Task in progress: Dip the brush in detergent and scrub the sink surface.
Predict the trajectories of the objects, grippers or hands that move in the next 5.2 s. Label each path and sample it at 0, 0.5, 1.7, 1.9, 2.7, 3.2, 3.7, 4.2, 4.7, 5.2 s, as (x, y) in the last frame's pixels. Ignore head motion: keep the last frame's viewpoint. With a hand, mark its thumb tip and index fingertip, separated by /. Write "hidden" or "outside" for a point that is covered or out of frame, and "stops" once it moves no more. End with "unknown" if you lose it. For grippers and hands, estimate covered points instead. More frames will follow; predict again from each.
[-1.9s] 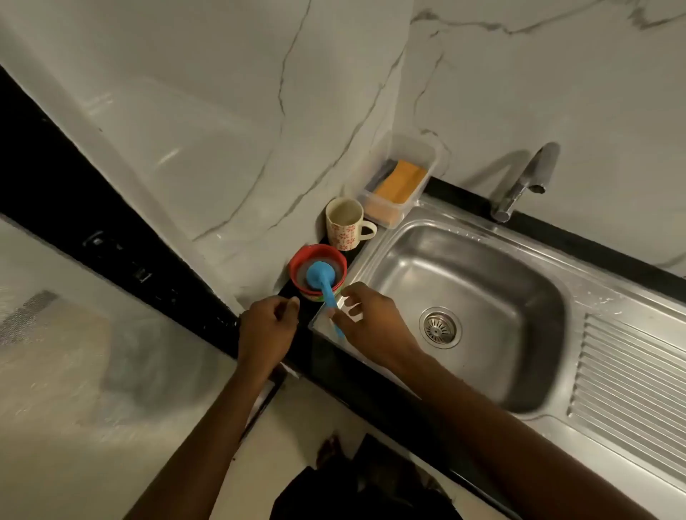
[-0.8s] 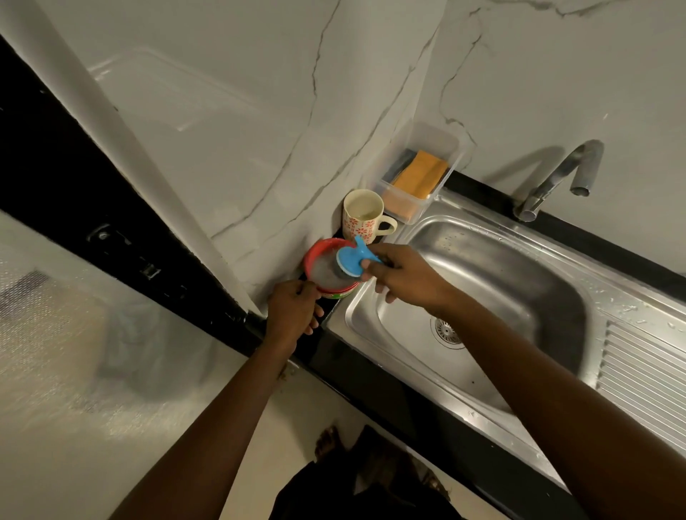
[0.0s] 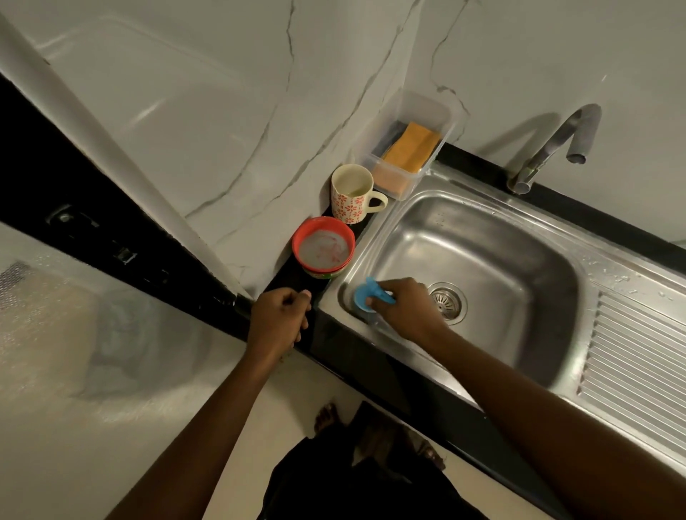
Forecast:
blue dish brush: (376, 294) (356, 294) (356, 307) (435, 351) (487, 373) (462, 355) (448, 357) (461, 379) (565, 416) (605, 438)
left hand: (307, 293)/(307, 313) (315, 295)/(313, 316) (336, 294)/(335, 310) (338, 296)/(337, 312) (365, 306)/(364, 325) (381, 311)/(378, 329) (401, 317)/(397, 335) (416, 324)/(410, 342) (429, 330)/(423, 347) (444, 336)/(438, 354)
right hand: (368, 299)/(368, 288) (351, 300)/(352, 290) (352, 313)/(345, 296) (427, 359)/(425, 338) (477, 381)/(477, 360) (455, 365)/(453, 350) (442, 366)/(440, 342) (460, 386)/(459, 354) (552, 418)/(551, 407) (595, 438)/(596, 422)

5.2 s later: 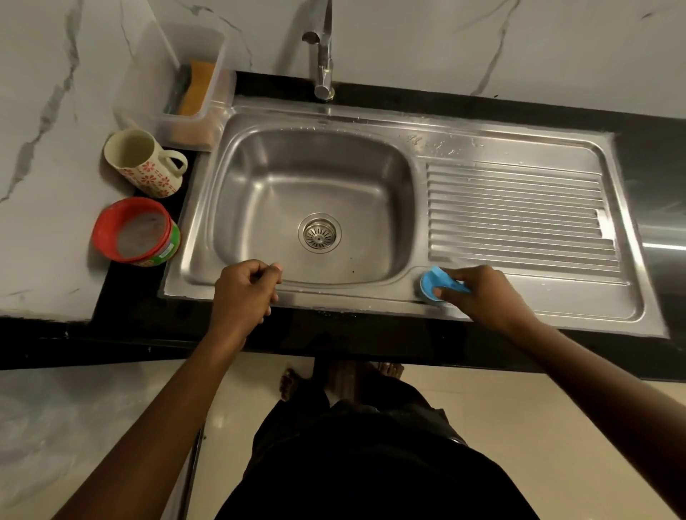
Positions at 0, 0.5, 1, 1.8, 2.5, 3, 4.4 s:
blue dish brush: (444, 283) (444, 286) (398, 283) (484, 303) (553, 303) (467, 291) (559, 322)
left hand: (277, 264)/(280, 283) (303, 265)/(304, 285) (319, 267)/(317, 286) (347, 259)/(345, 277) (383, 260)/(378, 278) (400, 264)/(394, 280) (442, 270)/(434, 287)
right hand: (437, 287)/(440, 274) (437, 292)/(437, 278) (390, 294)/(392, 286) (478, 311)/(482, 290) (542, 310)/(552, 293) (461, 295)/(467, 276) (555, 329)/(563, 312)

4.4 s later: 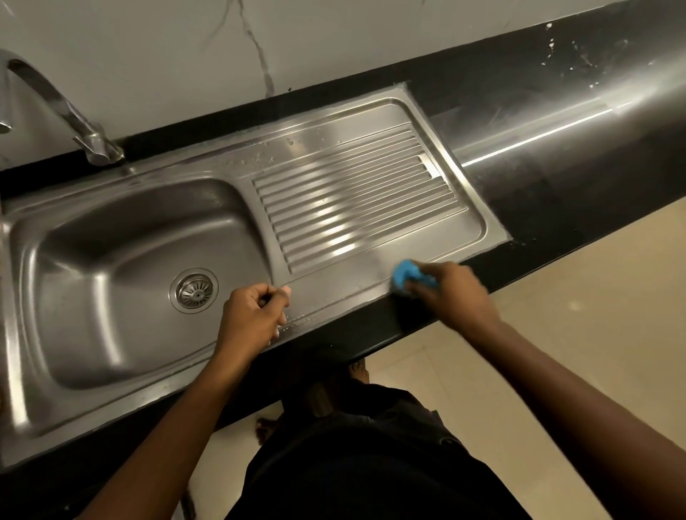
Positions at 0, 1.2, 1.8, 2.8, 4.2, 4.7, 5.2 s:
blue dish brush: (414, 277) (377, 266) (360, 260) (221, 279) outside (217, 262) (321, 252)
left hand: (286, 287)/(288, 306) (346, 260)/(347, 278) (336, 255)/(339, 271) (142, 318)/(154, 339) outside/(7, 446) (150, 311)/(159, 328) (233, 279)/(236, 299)
right hand: (411, 286)/(415, 265) (372, 271)/(371, 253) (358, 265)/(357, 242) (214, 280)/(219, 288) outside (212, 263)/(215, 267) (314, 259)/(322, 240)

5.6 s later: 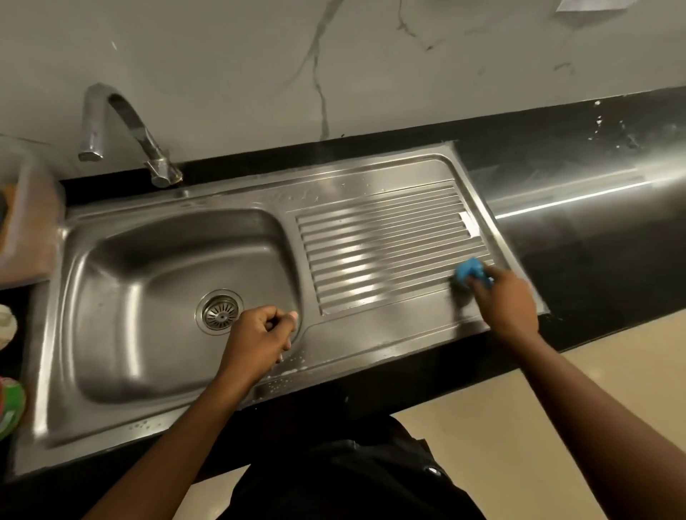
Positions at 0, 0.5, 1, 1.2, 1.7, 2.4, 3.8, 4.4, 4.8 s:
blue dish brush: (475, 272) (451, 293) (435, 316) (521, 283) (503, 287) (503, 251) (417, 270) (470, 252) (327, 292)
left hand: (294, 312)/(293, 332) (328, 307)/(327, 326) (357, 298)/(357, 317) (364, 301)/(363, 319) (380, 296)/(380, 314) (387, 291)/(387, 309) (348, 290)/(350, 306) (313, 299)/(314, 316) (299, 297)/(302, 315)
right hand: (469, 281)/(477, 269) (445, 297)/(446, 287) (430, 323)/(432, 307) (517, 291)/(527, 276) (500, 292)/(507, 277) (507, 259)/(506, 233) (413, 274)/(414, 259) (468, 260)/(472, 246) (327, 298)/(326, 270)

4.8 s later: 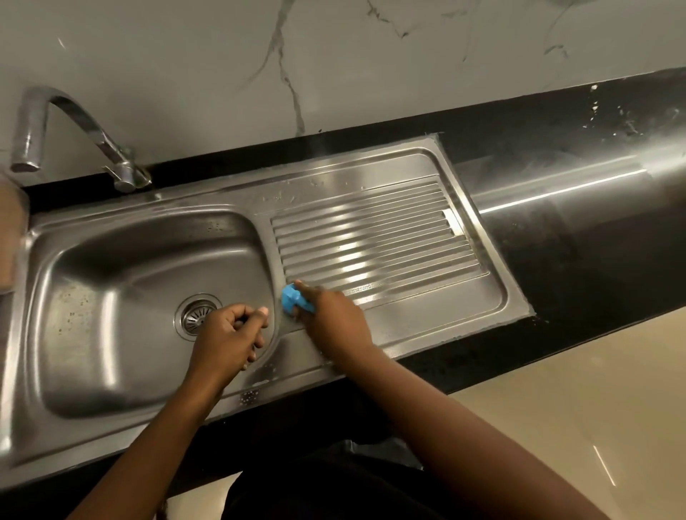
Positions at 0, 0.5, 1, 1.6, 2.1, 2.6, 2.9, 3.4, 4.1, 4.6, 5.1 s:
blue dish brush: (297, 299) (429, 254) (328, 309) (280, 291) (422, 248) (340, 272) (463, 238) (344, 272) (405, 237) (395, 245) (325, 263)
left hand: (264, 307)/(268, 326) (256, 322)/(257, 342) (247, 321)/(249, 340) (246, 321)/(248, 341) (246, 317)/(248, 337) (254, 310)/(257, 330) (274, 310)/(275, 331) (286, 308)/(287, 328) (285, 305)/(287, 325) (290, 299)/(292, 319) (267, 299)/(271, 319)
right hand: (296, 306)/(297, 276) (425, 264)/(426, 257) (319, 315)/(327, 287) (277, 295)/(285, 267) (420, 254)/(429, 237) (335, 280)/(342, 254) (458, 245)/(467, 239) (340, 278)/(346, 255) (402, 243)/(409, 228) (393, 254)/(397, 234) (325, 269)/(326, 246)

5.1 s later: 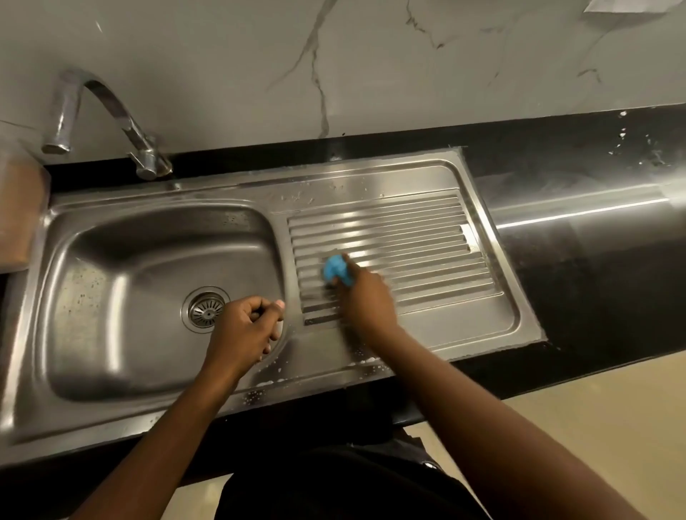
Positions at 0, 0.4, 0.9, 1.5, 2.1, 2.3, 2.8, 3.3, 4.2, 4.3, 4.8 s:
blue dish brush: (340, 269) (337, 300) (292, 301) (282, 314) (252, 314) (144, 316) outside outside (265, 264) (323, 255) (309, 254)
left hand: (281, 301)/(283, 321) (270, 311)/(271, 330) (263, 317)/(264, 338) (223, 330)/(225, 350) (138, 357)/(142, 380) (79, 381)/(87, 406) outside outside (143, 335)/(162, 357) (180, 327)/(195, 350) (243, 323)/(250, 351)
right hand: (340, 275)/(343, 252) (335, 307)/(338, 277) (291, 307)/(297, 278) (279, 320)/(285, 289) (243, 306)/(247, 322) (136, 311)/(146, 326) outside outside (266, 262)/(265, 273) (321, 258)/(324, 261) (303, 265)/(312, 248)

